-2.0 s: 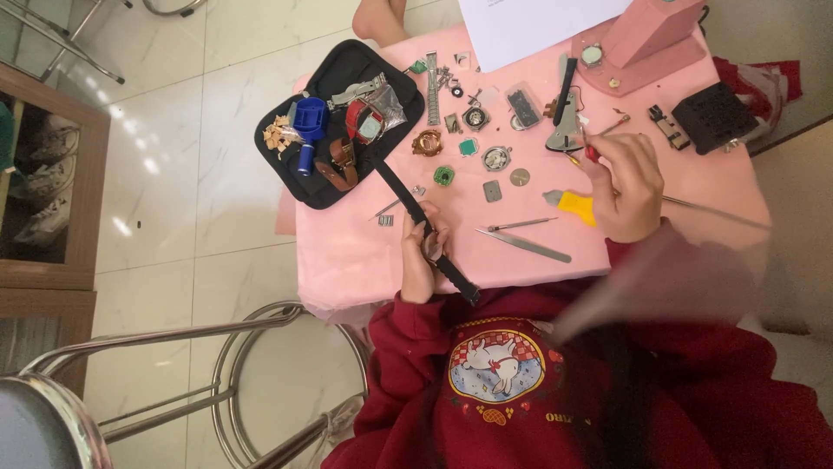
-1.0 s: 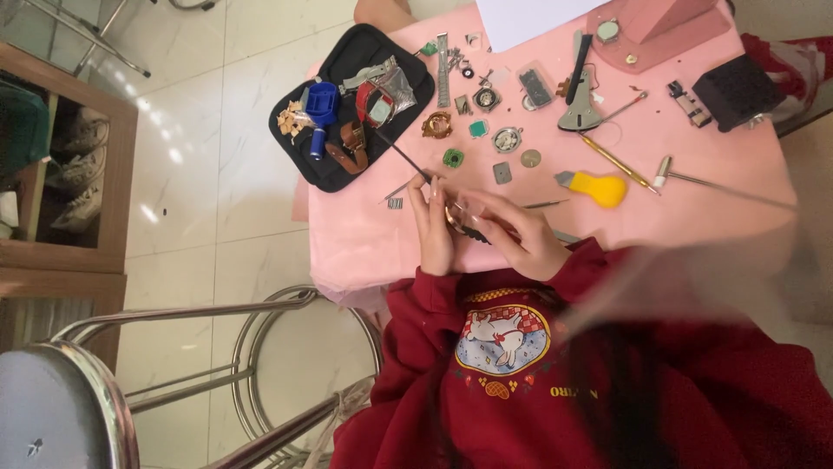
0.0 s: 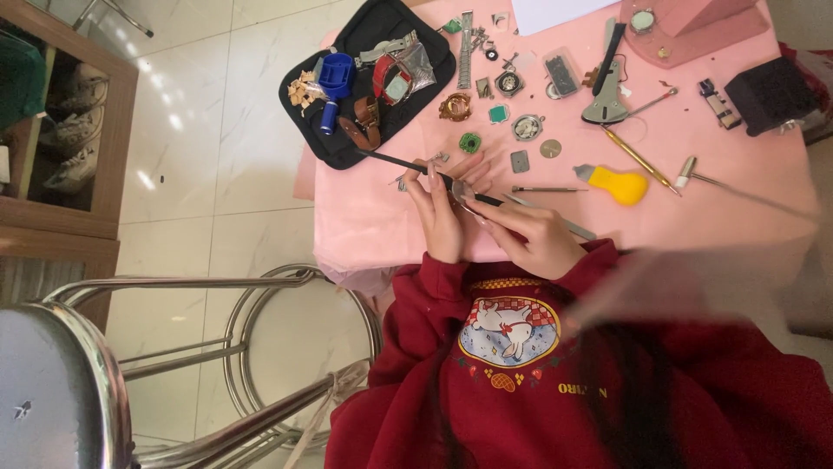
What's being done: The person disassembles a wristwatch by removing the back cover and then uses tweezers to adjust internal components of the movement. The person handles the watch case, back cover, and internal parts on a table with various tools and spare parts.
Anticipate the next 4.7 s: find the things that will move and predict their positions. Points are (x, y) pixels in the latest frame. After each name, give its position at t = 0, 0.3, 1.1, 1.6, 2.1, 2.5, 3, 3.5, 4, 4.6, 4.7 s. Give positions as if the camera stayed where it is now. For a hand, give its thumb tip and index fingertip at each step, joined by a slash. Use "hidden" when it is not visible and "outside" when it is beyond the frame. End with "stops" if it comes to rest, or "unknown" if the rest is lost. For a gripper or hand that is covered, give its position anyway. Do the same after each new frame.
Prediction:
wristwatch with black strap: (459, 190) (455, 193) (452, 198) (458, 195) (449, 195) (448, 197) (447, 203) (447, 210) (454, 211) stops
left hand: (431, 176)/(428, 163) (440, 169)/(430, 160) (432, 181)/(426, 177) (459, 176)/(459, 167) (431, 174)/(443, 158) (425, 178)/(443, 175) (431, 178)/(441, 177) (422, 186)/(429, 188) (436, 174)/(441, 183) (444, 176)/(444, 188) (446, 177)/(445, 188)

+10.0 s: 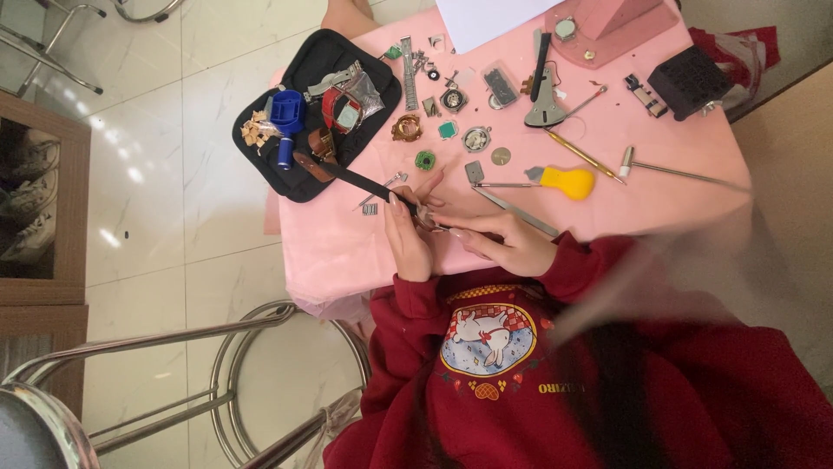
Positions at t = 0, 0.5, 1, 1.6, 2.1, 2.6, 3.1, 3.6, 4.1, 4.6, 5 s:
wristwatch with black strap: (424, 216) (422, 218) (420, 218) (409, 230) (411, 232) (415, 231) (424, 231) (431, 226) (426, 229) stops
red-handled case knife: (478, 236) (479, 237) (486, 239) (575, 159) stops
yellow-handled case opener: (564, 181) (564, 181) (564, 181) (564, 181) (563, 182) (567, 192) (476, 236) stops
round metal watch back cover: (426, 216) (425, 218) (422, 218) (409, 230) (411, 232) (415, 231) (424, 231) (432, 226) (427, 229) stops
left hand: (389, 200)/(417, 199) (387, 203)/(414, 202) (377, 208)/(406, 207) (371, 205)/(399, 208) (374, 205)/(403, 209) (379, 205)/(410, 212) (391, 199)/(423, 208) (412, 203)/(440, 218) (389, 200)/(421, 212) (386, 201)/(413, 211) (391, 206)/(420, 215)
right hand: (457, 218)/(435, 205) (459, 210)/(453, 191) (463, 200)/(472, 181) (554, 160)/(560, 137) (537, 185)/(556, 169) (541, 176)/(550, 160) (454, 241)/(447, 221) (455, 240)/(449, 232) stops

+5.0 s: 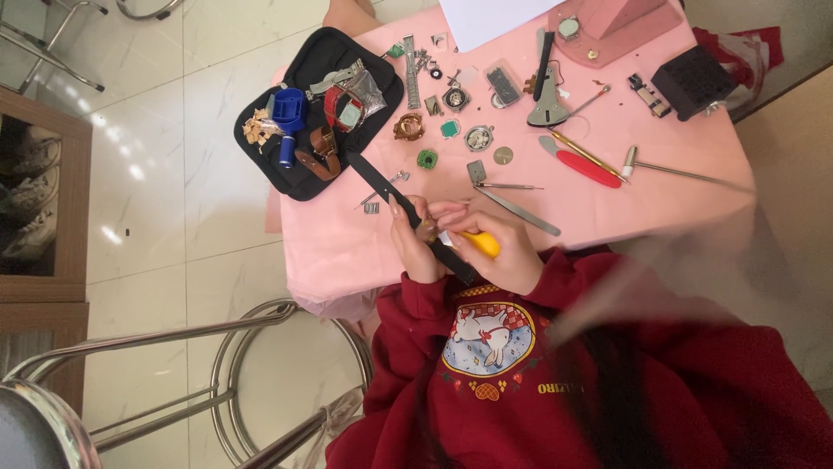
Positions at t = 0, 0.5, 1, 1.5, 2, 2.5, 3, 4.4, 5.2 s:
left hand: (391, 205)/(421, 214) (396, 200)/(419, 211) (391, 201)/(416, 211) (395, 199)/(421, 209) (387, 202)/(417, 208) (392, 201)/(421, 208) (398, 196)/(431, 199) (389, 199)/(424, 192) (401, 202)/(437, 194)

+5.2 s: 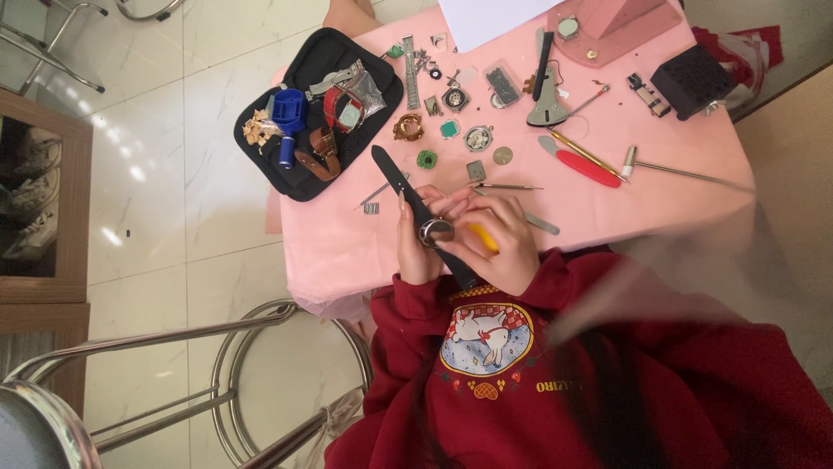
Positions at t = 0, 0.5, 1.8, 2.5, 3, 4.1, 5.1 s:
wristwatch with black strap: (433, 232) (435, 232) (429, 230) (412, 230) stops
round metal watch back cover: (440, 232) (448, 235) (455, 237) (459, 234) stops
metal tweezers: (525, 215) (525, 215) (525, 215) (525, 215) (517, 213) (520, 120) (529, 133)
left hand: (401, 201)/(437, 193) (405, 201)/(440, 195) (394, 199)/(425, 189) (371, 208)/(396, 203) (374, 205)/(399, 197) stops
right hand: (442, 242)/(459, 226) (448, 239)/(462, 228) (462, 232)/(461, 226) (460, 228)/(453, 215) (506, 217)/(514, 199) (508, 128)/(512, 120) (524, 142)/(528, 133)

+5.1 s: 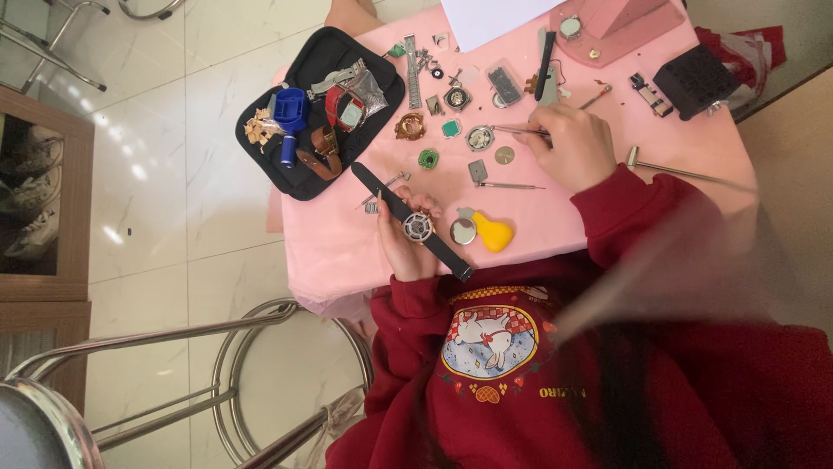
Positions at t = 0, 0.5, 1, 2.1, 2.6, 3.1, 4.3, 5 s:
metal tweezers: (531, 130) (531, 132) (520, 161) (466, 215) stops
right hand: (526, 140)/(530, 131) (526, 141)/(530, 132) (502, 168)/(506, 159) (460, 219)/(467, 215) stops

